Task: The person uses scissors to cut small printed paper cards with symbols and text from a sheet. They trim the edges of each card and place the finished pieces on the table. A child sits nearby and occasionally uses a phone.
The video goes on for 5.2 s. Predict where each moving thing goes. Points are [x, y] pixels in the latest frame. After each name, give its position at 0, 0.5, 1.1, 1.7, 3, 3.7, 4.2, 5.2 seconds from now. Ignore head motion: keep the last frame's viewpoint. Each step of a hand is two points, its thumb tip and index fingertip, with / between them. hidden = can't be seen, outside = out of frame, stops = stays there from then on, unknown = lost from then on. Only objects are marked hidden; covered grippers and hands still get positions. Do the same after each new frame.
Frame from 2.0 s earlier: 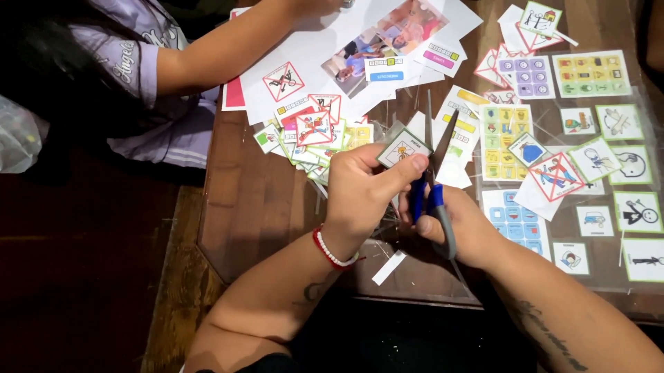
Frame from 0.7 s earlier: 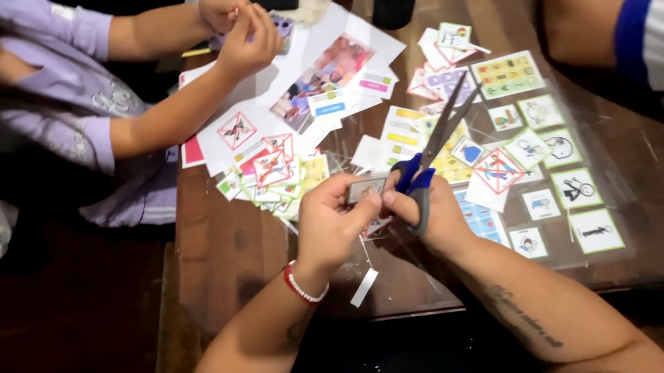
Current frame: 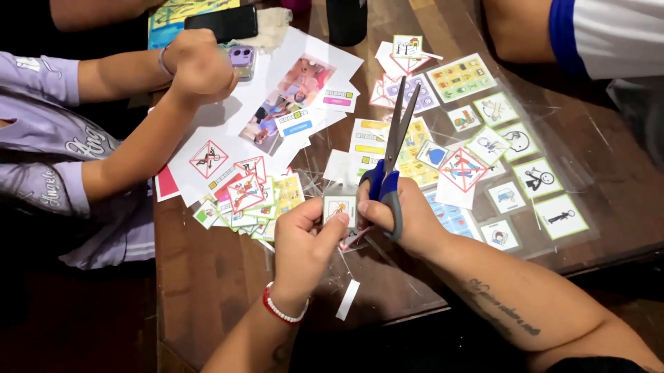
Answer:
blue and grey scissors: [389, 168] [337, 212] [335, 217] [340, 213] [344, 210] [367, 182] [361, 188] [343, 206]
small green-bordered laminated picture card: [339, 209] [297, 193] [289, 194] [299, 194] [296, 190] [299, 204] [299, 187] [309, 197]
left hand: [344, 214]/[344, 230] [302, 200]/[308, 208] [295, 191]/[302, 214] [305, 200]/[311, 218] [301, 199]/[308, 204] [314, 211]/[315, 210] [308, 194]/[310, 195] [319, 205]/[320, 220]
right hand: [354, 204]/[358, 215] [334, 258]/[336, 251] [336, 274]/[336, 263] [335, 267]/[340, 258] [339, 256]/[364, 266] [349, 223]/[358, 239] [341, 234]/[338, 236] [329, 258]/[342, 257]

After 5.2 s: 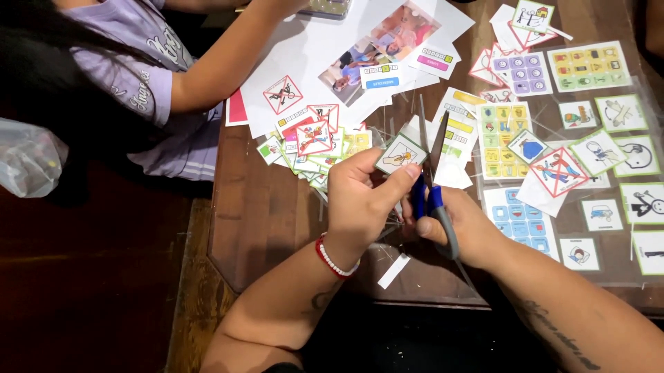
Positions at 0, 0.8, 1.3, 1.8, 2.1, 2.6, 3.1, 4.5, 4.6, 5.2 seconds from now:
small green-bordered laminated picture card: [402, 156] [406, 155] [404, 157] [407, 153] [406, 153] [404, 152] [397, 142] [392, 142] [391, 142] [392, 160]
left hand: [412, 168]/[406, 184] [420, 165]/[416, 173] [421, 164]/[412, 171] [424, 163]/[415, 178] [419, 161]/[411, 178] [413, 162]/[407, 169] [399, 151]/[402, 173] [395, 145]/[399, 167] [397, 146]/[402, 168] [398, 160]/[397, 154]
right hand: [404, 225]/[408, 228] [408, 220]/[411, 218] [406, 224]/[410, 219] [408, 222]/[412, 221] [411, 221]/[412, 222] [409, 220]/[413, 226] [408, 222]/[414, 241] [405, 225]/[429, 245] [407, 224]/[430, 244] [422, 231]/[415, 238]

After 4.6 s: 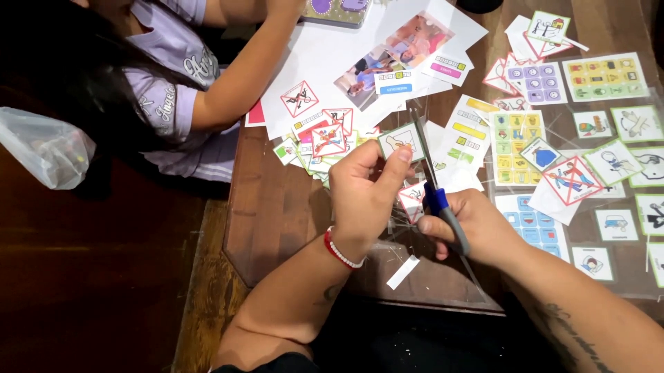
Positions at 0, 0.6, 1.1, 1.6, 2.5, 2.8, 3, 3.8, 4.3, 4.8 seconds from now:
blue and grey scissors: [433, 182] [438, 181] [436, 183] [435, 182] [435, 182] [436, 182] [435, 182] [477, 157] [470, 160] [479, 162]
small green-bordered laminated picture card: [400, 144] [400, 161] [403, 165] [404, 165] [403, 165] [404, 165] [404, 165] [423, 196] [420, 184] [415, 182]
left hand: [405, 148]/[410, 169] [407, 161]/[406, 156] [400, 160]/[404, 157] [401, 160]/[405, 155] [402, 157]/[406, 152] [403, 158]/[407, 153] [400, 158]/[404, 153] [448, 195]/[460, 197] [434, 181]/[434, 184] [437, 182]/[433, 183]
right hand: [414, 225]/[436, 246] [427, 230]/[422, 239] [420, 233]/[421, 237] [414, 230]/[419, 234] [418, 228]/[426, 226] [416, 227]/[427, 225] [419, 231]/[434, 230] [444, 189]/[438, 212] [434, 193]/[438, 214] [428, 195]/[430, 191]

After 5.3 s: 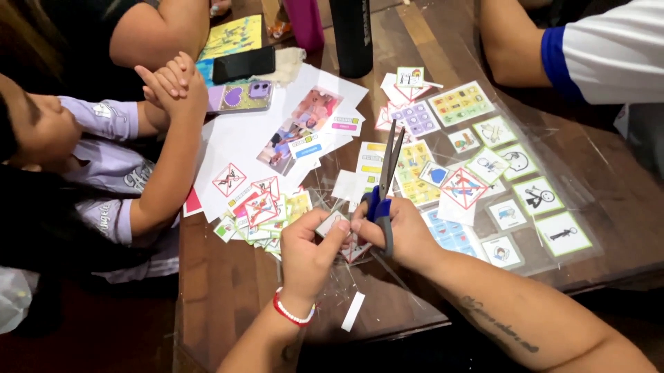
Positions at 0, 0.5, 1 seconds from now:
blue and grey scissors: [383, 192] [348, 217] [344, 228]
small green-bordered laminated picture card: [333, 226] [311, 221] [305, 216]
left hand: [343, 220]/[344, 233] [315, 210]/[314, 229] [308, 207]/[311, 225]
right hand: [351, 222]/[353, 224] [337, 262]/[342, 255] [340, 277]/[343, 269]

